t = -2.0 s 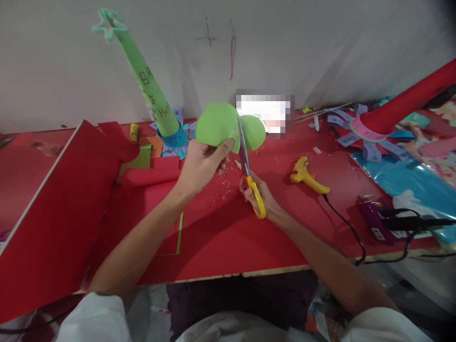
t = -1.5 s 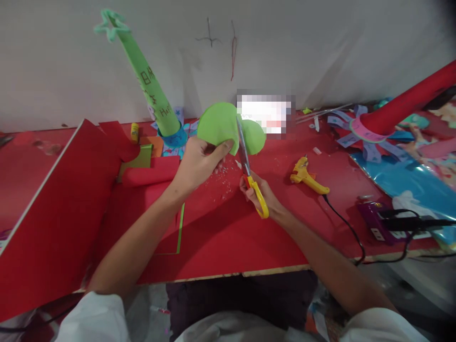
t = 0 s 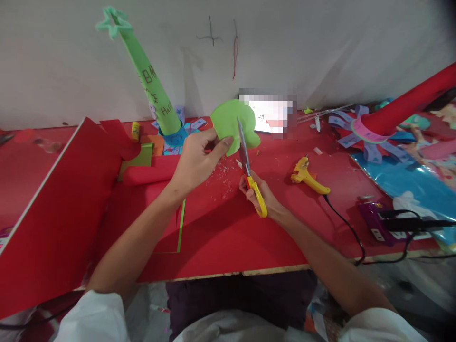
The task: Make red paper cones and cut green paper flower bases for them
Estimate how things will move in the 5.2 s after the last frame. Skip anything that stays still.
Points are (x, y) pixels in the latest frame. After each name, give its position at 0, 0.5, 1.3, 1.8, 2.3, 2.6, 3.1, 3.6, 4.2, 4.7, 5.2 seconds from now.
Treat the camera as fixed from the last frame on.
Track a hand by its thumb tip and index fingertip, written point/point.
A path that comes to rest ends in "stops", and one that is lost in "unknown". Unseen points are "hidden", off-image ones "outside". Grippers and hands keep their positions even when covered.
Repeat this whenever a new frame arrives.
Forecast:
green paper flower cutout: (234, 123) (237, 121) (240, 126) (242, 125) (248, 132) (248, 135) (248, 135) (250, 144) (230, 167) (229, 166) (235, 160)
yellow and red scissors: (249, 176) (251, 175) (250, 176) (250, 176) (250, 176) (251, 176) (249, 177) (251, 176) (262, 172) stops
small green paper offcut: hidden hidden hidden hidden hidden hidden hidden hidden (222, 146) (202, 157) (202, 157)
left hand: (240, 136)/(218, 157) (235, 134)/(215, 154) (237, 135)/(216, 157) (232, 129)/(214, 151) (238, 135)/(221, 156) (231, 133)/(218, 154) (232, 132)/(218, 152) (234, 135)/(219, 153) (217, 145)/(219, 147) (228, 179)/(222, 172) (225, 169)/(226, 169)
right hand: (245, 190)/(244, 186) (245, 187)/(248, 189) (245, 189)/(246, 187) (244, 189)/(249, 190) (246, 190)/(245, 189) (244, 189)/(246, 189) (245, 191)/(244, 190) (245, 190)/(246, 191) (257, 179)/(251, 184) (254, 181)/(249, 185) (245, 173)/(258, 175)

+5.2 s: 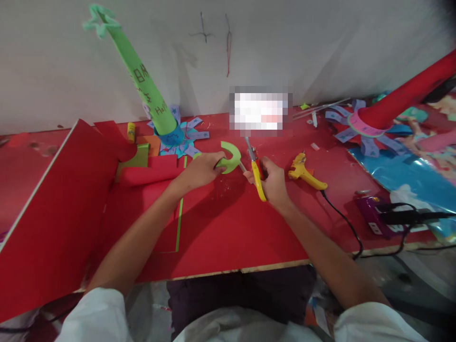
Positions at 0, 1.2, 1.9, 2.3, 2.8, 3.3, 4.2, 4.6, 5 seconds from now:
green paper flower cutout: (231, 159) (246, 170) (241, 161) (243, 156) (245, 156) (253, 151) (250, 156) (247, 154) (251, 150)
left hand: (221, 168)/(223, 168) (238, 145)/(232, 146) (230, 160)/(225, 160) (231, 158)/(227, 155) (232, 152)/(230, 154) (237, 147)/(233, 161) (242, 156)/(233, 153) (236, 151)/(226, 156) (233, 151)/(230, 155)
right hand: (240, 171)/(254, 173) (243, 171)/(246, 175) (251, 162)/(255, 153) (250, 162)/(257, 150) (257, 160)/(256, 160) (258, 171)/(273, 131) (263, 155)/(262, 146) (262, 158)/(261, 145) (262, 157)/(264, 152)

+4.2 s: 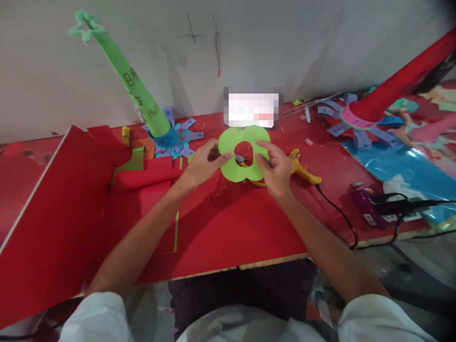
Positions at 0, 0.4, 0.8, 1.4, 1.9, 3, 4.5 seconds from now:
green paper flower cutout: (244, 154) (241, 152) (244, 147) (245, 151) (238, 148) (243, 166) (232, 167)
left hand: (235, 154)/(227, 152) (229, 149)/(220, 155) (226, 150)/(224, 154) (237, 163)/(231, 156) (231, 155)/(223, 149) (246, 164)/(235, 163) (237, 156)/(228, 165)
right hand: (256, 153)/(255, 143) (255, 155)/(254, 142) (255, 155)/(258, 149) (255, 156)/(260, 157) (246, 159)/(248, 146) (239, 168)/(245, 159) (228, 177)/(238, 187)

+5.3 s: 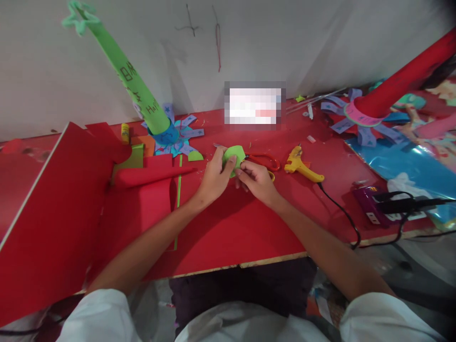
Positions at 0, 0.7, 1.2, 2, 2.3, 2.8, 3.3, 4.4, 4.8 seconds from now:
green paper flower cutout: (234, 158) (244, 161) (219, 134) (192, 108) (180, 102) (190, 105) (201, 113) (210, 121) (210, 122)
yellow and red scissors: (252, 161) (252, 161) (247, 162) (246, 154) (250, 163) (244, 169) (236, 180) (240, 179) (240, 179)
left hand: (234, 157)/(232, 158) (245, 164)/(240, 167) (219, 141)/(212, 146) (195, 118)/(188, 127) (188, 112)/(178, 125) (200, 117)/(188, 123) (207, 126)/(196, 101) (213, 137)/(205, 110) (216, 138)/(209, 129)
right hand: (234, 170)/(241, 179) (251, 153)/(254, 168) (255, 168)/(255, 162) (249, 165)/(253, 156) (238, 173)/(247, 183) (248, 182)/(227, 184) (235, 197)/(228, 194) (237, 194)/(231, 194) (236, 194)/(233, 195)

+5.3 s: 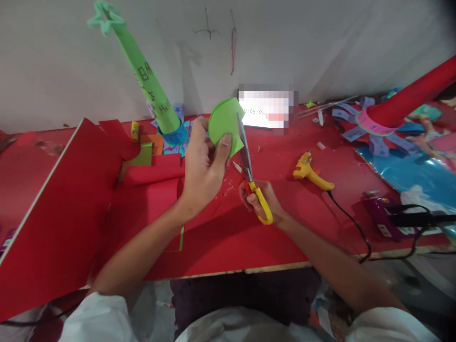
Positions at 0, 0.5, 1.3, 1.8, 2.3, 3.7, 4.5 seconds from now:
green paper flower cutout: (226, 124) (227, 126) (231, 134) (216, 124) (218, 127) stops
left hand: (235, 138)/(223, 136) (232, 134)/(229, 138) (238, 135)/(230, 138) (227, 133)/(218, 118) (226, 132)/(216, 93) (223, 132)/(217, 97) (230, 125)/(217, 125)

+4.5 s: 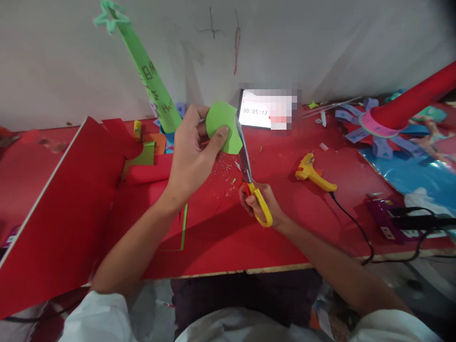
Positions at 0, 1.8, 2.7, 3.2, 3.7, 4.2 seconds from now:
green paper flower cutout: (224, 126) (233, 139) (255, 160) (257, 160) (262, 165) (249, 178)
yellow and red scissors: (251, 182) (255, 164) (270, 160) stops
left hand: (234, 124)/(221, 124) (232, 139)/(224, 144) (263, 162)/(243, 176) (248, 156)/(249, 164) (253, 157)/(261, 151) (240, 167)/(249, 170)
right hand: (246, 198)/(243, 202) (259, 167)/(262, 162) (248, 176)/(247, 168) (277, 156)/(257, 161) (279, 153)/(254, 159) (248, 177)/(250, 160)

